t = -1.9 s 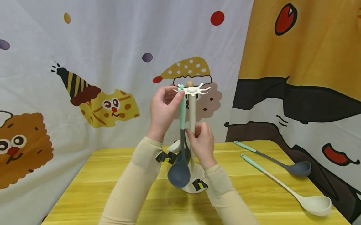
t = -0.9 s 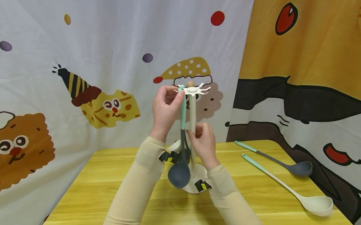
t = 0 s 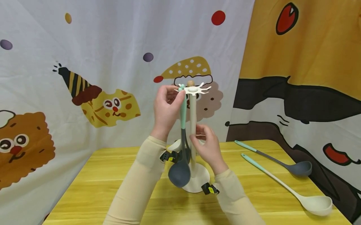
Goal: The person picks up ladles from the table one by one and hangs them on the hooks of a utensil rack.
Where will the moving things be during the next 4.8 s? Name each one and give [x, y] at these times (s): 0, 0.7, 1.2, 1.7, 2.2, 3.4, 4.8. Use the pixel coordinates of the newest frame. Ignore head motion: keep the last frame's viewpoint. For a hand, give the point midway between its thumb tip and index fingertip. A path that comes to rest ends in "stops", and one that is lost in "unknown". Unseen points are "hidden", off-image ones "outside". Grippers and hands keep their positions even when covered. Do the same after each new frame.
right hand: [193, 131] [197, 135] [203, 138] [210, 142] [218, 148] [240, 156] [259, 167]

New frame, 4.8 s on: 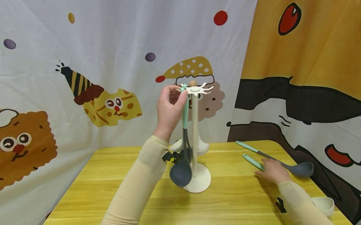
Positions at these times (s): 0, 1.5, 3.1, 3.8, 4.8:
white ladle with mint handle: [287, 186] hidden [246, 155] [241, 155] [235, 140]

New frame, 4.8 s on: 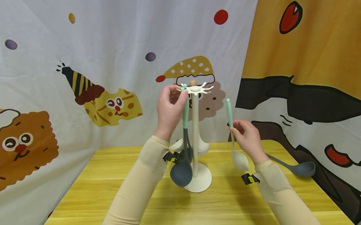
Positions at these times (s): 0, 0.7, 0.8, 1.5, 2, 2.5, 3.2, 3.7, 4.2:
white ladle with mint handle: [233, 138] [226, 129] [226, 128] [222, 123] [217, 125] [212, 126] [211, 127] stops
right hand: [232, 127] [226, 119] [225, 118] [221, 113] [216, 114] [211, 117] stops

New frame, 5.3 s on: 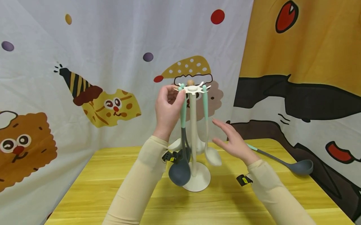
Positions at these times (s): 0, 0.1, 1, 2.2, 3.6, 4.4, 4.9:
right hand: [214, 130] [215, 132] [230, 146] [252, 150] [272, 160] [273, 161] [269, 159]

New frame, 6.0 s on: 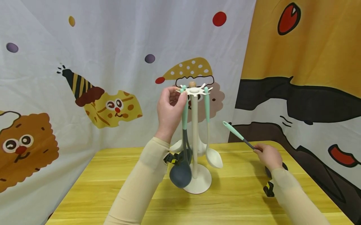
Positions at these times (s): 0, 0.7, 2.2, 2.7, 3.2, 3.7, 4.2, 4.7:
dark gray ladle with mint handle: [255, 149] [249, 140] [234, 128] [229, 132] [223, 134] [218, 137] [214, 137] [211, 138]
right hand: [256, 151] [251, 141] [235, 133] [230, 136] [225, 140] [217, 144] [213, 147] [210, 148]

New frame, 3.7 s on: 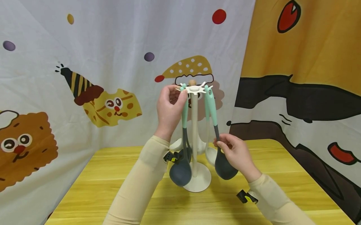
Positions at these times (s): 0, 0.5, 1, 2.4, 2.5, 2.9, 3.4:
dark gray ladle with mint handle: [218, 135] [214, 136] [211, 136] [204, 137] [204, 137] [203, 136] hidden
right hand: [217, 142] [213, 145] [210, 147] [202, 146] stops

